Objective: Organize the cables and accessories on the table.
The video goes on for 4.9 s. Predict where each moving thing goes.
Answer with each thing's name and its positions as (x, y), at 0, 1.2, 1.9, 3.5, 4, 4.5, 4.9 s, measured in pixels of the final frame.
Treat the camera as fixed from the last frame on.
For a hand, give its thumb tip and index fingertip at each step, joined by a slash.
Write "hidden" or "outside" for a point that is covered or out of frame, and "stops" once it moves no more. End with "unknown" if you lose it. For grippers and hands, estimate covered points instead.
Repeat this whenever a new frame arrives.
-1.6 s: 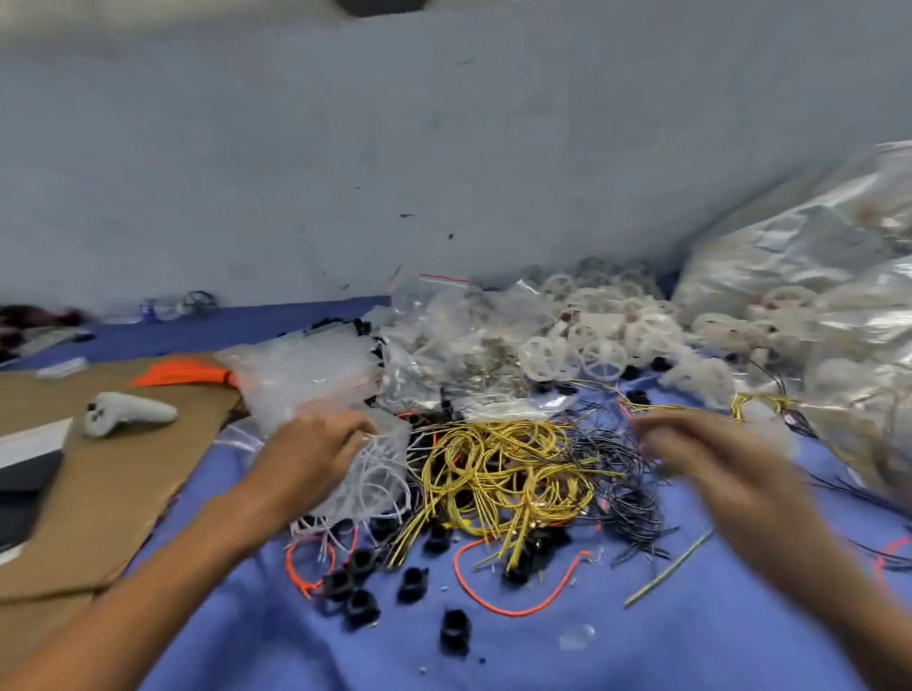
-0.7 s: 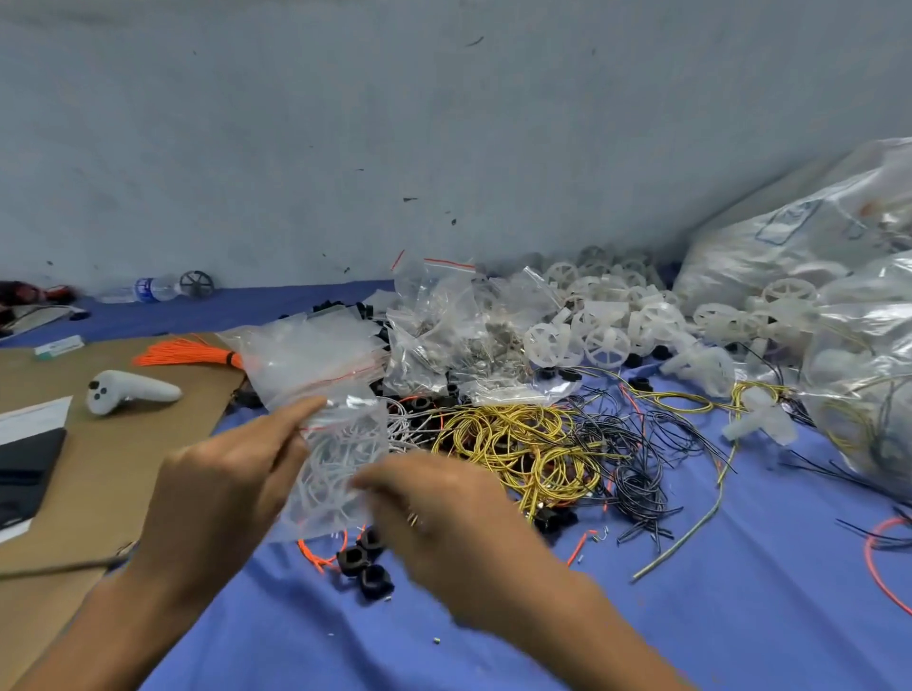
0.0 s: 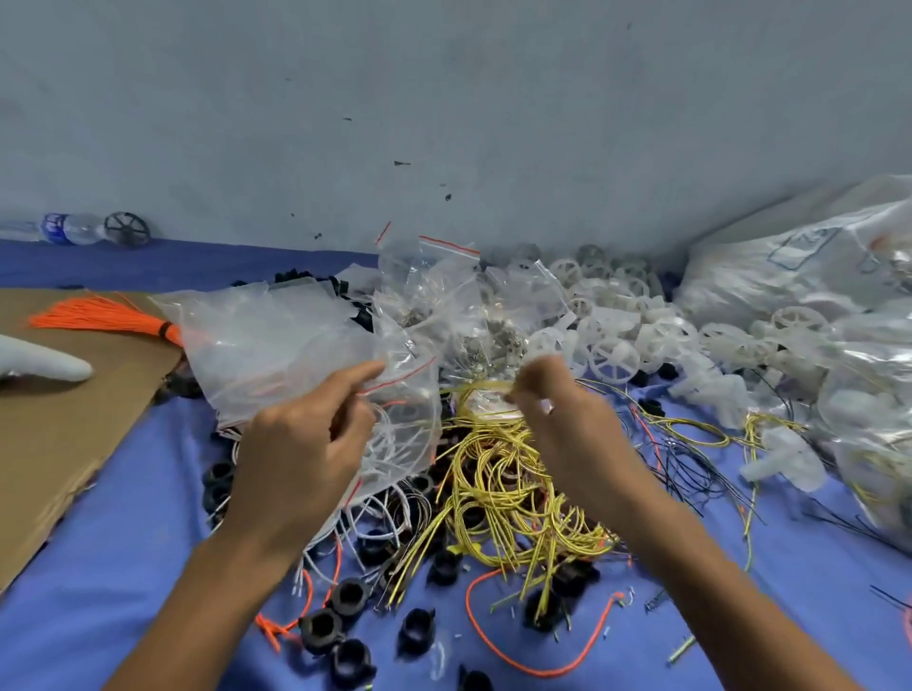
clear zip bag with red strip: (382, 420) (358, 436) (364, 441) hidden hidden (439, 455) (439, 469)
coiled yellow cable: (492, 406) (531, 566) (548, 555) hidden hidden (395, 449) (394, 449)
coiled white cable: hidden hidden hidden hidden (314, 364) (380, 277) (564, 531)
left hand: (360, 397)/(379, 359) (498, 508)/(492, 498) (514, 527)/(508, 486) unknown
right hand: (514, 390)/(519, 394) (543, 472)/(493, 474) (541, 529)/(525, 522) (295, 504)/(258, 495) (316, 358)/(311, 374) (388, 288)/(382, 268) (587, 549)/(551, 539)

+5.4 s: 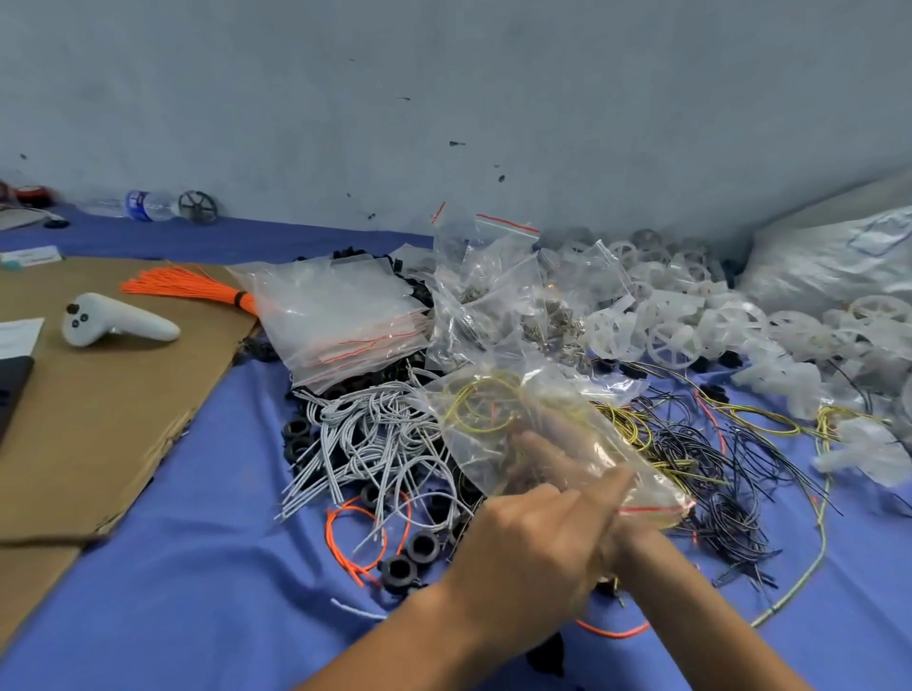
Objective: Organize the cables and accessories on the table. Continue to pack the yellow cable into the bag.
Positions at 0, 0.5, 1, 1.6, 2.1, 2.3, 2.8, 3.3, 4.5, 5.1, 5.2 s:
clear zip bag with red strip: (534, 435) (563, 448) (564, 439) (556, 434) (492, 412) (493, 421) (496, 419) (500, 413) (532, 460) (541, 389) (502, 317)
coiled yellow cable: (484, 405) (510, 406) (515, 411) (512, 410) (469, 387) (459, 383) (457, 381) (462, 391) (484, 412) (491, 394) (492, 391)
coiled white cable: (530, 420) (553, 422) (569, 419) (567, 423) hidden hidden hidden hidden hidden hidden hidden
loose white cable: hidden (413, 525) (432, 509) (265, 422) (256, 484) stops
thin black cable: hidden hidden hidden hidden hidden hidden (822, 465) (568, 567) hidden hidden hidden
black plastic ring: (546, 655) (546, 655) (546, 655) (546, 655) (546, 655) (546, 655) (546, 655) (546, 655) (551, 654) (535, 377) (533, 373)
left hand: (614, 512)/(620, 458) (417, 497)/(411, 436) (402, 442)/(413, 440) (275, 389)/(292, 369) (505, 459)/(485, 374) (545, 479)/(539, 421) (528, 451)/(540, 425) (556, 458)/(566, 425) (546, 456)/(555, 416) (509, 301)/(521, 272) (462, 197)/(482, 191)
right hand: (563, 497)/(554, 475) (590, 477)/(591, 487) (568, 462)/(591, 377) (569, 456)/(577, 389) (487, 472)/(469, 471) (623, 528)/(603, 526) (839, 458)/(824, 464) (568, 519)/(568, 551) (537, 652)/(533, 613) (645, 504)/(624, 474) (707, 498)/(678, 476)

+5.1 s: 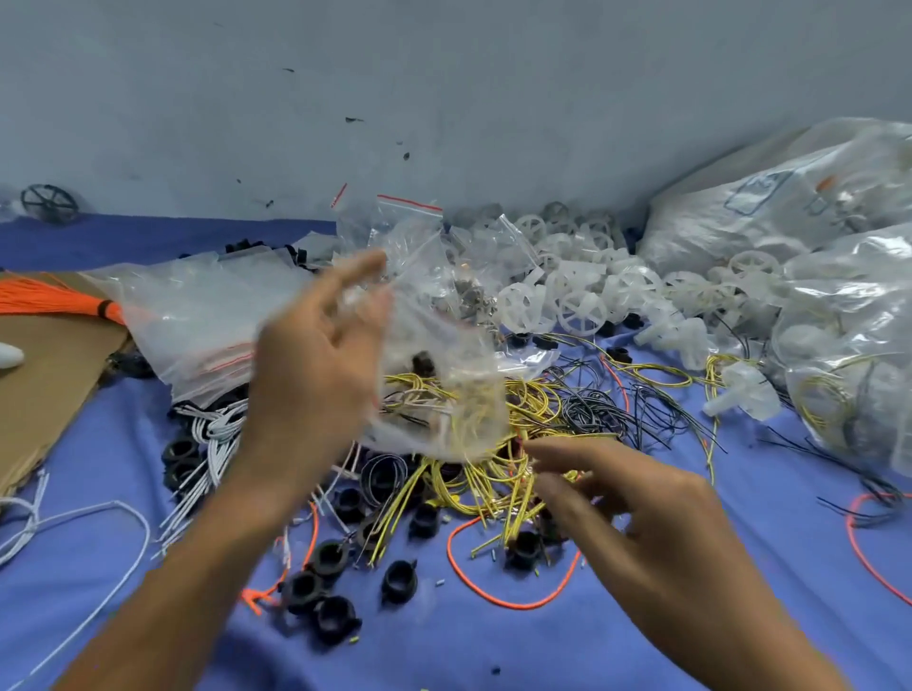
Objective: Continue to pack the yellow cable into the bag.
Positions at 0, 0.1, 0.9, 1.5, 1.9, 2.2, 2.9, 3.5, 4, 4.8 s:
clear zip bag with red strip: (428, 378) (379, 305) (410, 309) (420, 334) (412, 339) (410, 352) (323, 269) (351, 298) (357, 336) (392, 326)
coiled yellow cable: (379, 389) (379, 385) (382, 355) (355, 382) hidden hidden hidden hidden hidden hidden
black plastic ring: (423, 365) (420, 360) (394, 324) hidden hidden hidden hidden hidden hidden hidden
white plastic wheel: hidden hidden (679, 312) (489, 221) (385, 374) (342, 385) (321, 348) (325, 373) (331, 392) hidden
white plastic wheel: hidden hidden hidden (612, 255) (518, 268) (430, 247) (350, 318) (351, 347) hidden hidden
small packet of metal parts: hidden hidden hidden hidden hidden hidden hidden (505, 292) (421, 277) (397, 387)
left hand: (381, 287)/(394, 255) (311, 174)/(336, 167) (388, 209)/(397, 197) (394, 214)/(417, 214) (385, 203)/(409, 204) (382, 204)/(412, 215) (217, 108)/(251, 113) (271, 147)/(300, 155) (326, 182)/(346, 202) (330, 224)/(314, 206)
right hand: (533, 483)/(514, 455) (588, 467)/(564, 449) (664, 319)/(671, 322) (535, 183)/(494, 171) (460, 216)/(412, 192) (443, 180)/(409, 166) (448, 149)/(449, 174) (496, 254)/(493, 263) (419, 179)/(404, 192) (468, 241)/(463, 246)

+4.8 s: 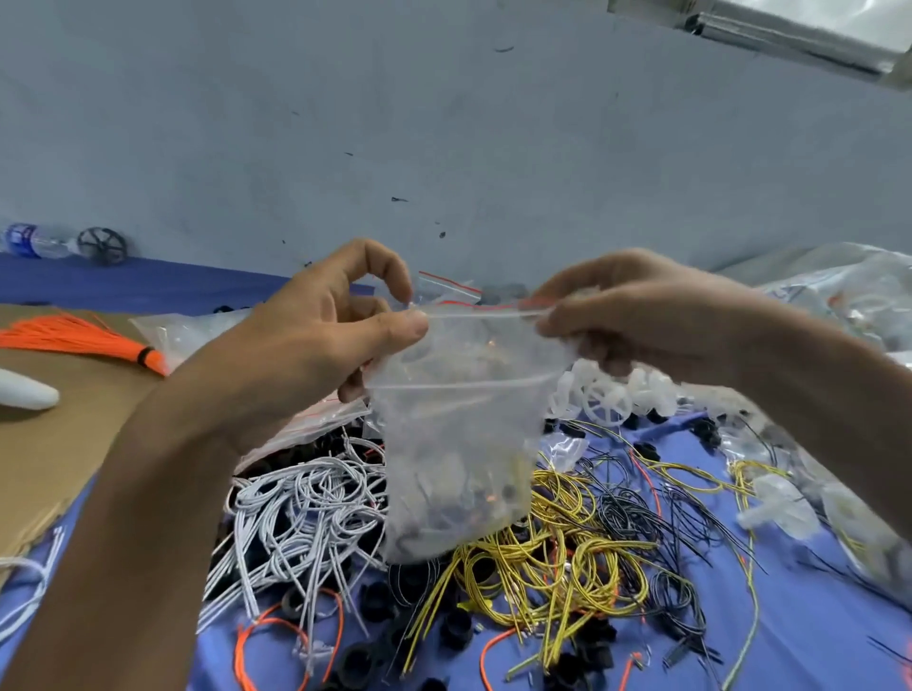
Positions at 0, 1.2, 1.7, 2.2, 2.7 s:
clear zip bag with red strip: (463, 420) (494, 404) (491, 417) (485, 418) (477, 413)
small packet of metal parts: (463, 484) (488, 466) (489, 472) (483, 473) (478, 468)
left hand: (426, 324)/(413, 306) (443, 308)/(441, 275) (458, 331)/(451, 333) (453, 333)/(448, 330) (450, 334)/(437, 332)
right hand: (538, 342)/(530, 345) (451, 316)/(457, 319) (460, 323)/(464, 322) (494, 327)/(496, 326) (544, 316)/(548, 313)

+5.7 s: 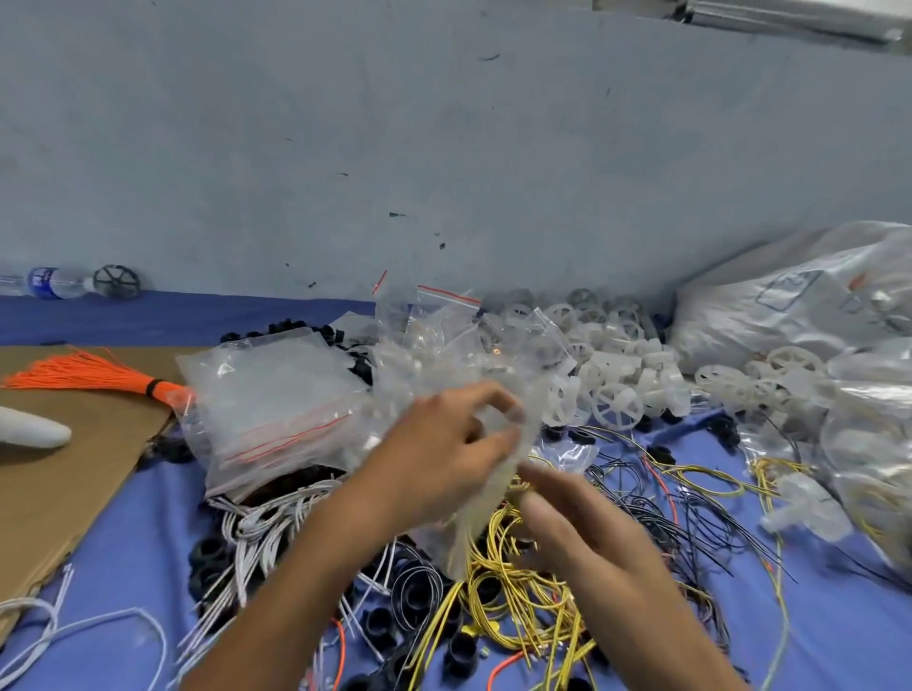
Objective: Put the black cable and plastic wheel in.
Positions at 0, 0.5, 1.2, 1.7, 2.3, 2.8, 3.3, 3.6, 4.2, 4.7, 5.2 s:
clear zip bag: hidden (507, 428) (477, 382) (421, 367) (457, 420) (474, 425) (491, 485) (572, 497) (397, 350) (371, 339) (411, 316)
coiled yellow cable: hidden hidden hidden (513, 483) (626, 356) (526, 414) (497, 526) (460, 490) (380, 413) (338, 420) (416, 407)

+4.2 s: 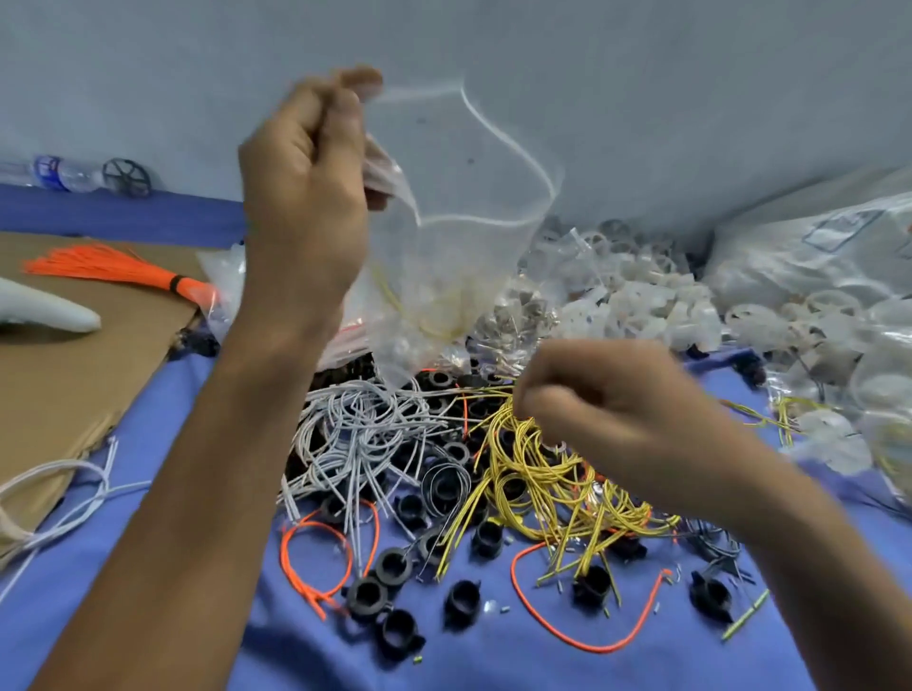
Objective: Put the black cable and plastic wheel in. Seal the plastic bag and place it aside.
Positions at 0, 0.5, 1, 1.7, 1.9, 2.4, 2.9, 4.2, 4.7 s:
clear zip bag: (449, 235) (424, 218) (471, 193) (485, 390) (479, 389) (494, 322) (499, 323) (502, 335) (479, 327)
coiled yellow cable: (428, 302) (386, 303) (468, 295) (420, 469) (419, 469) (473, 433) (461, 427) (439, 426) (420, 438)
coiled white cable: hidden hidden hidden (635, 165) (448, 437) (485, 401) (479, 403) (458, 418) (437, 430)
thin black cable: hidden hidden hidden hidden hidden hidden (665, 447) (493, 312) (458, 376)
left hand: (340, 99)/(378, 86) (315, 70)/(354, 51) (329, 70)/(368, 46) (502, 224)/(537, 243) (490, 220)/(524, 238) (454, 165)/(498, 172) (461, 171)/(502, 180) (481, 182)/(515, 192) (440, 162)/(477, 164)
right hand: (525, 396)/(517, 420) (403, 353)/(403, 357) (493, 304)/(493, 301) (695, 109)/(693, 103) (626, 240)/(604, 222) (738, 366)/(724, 366) (662, 451)/(712, 483) (540, 271)/(534, 270) (585, 481)/(596, 493)

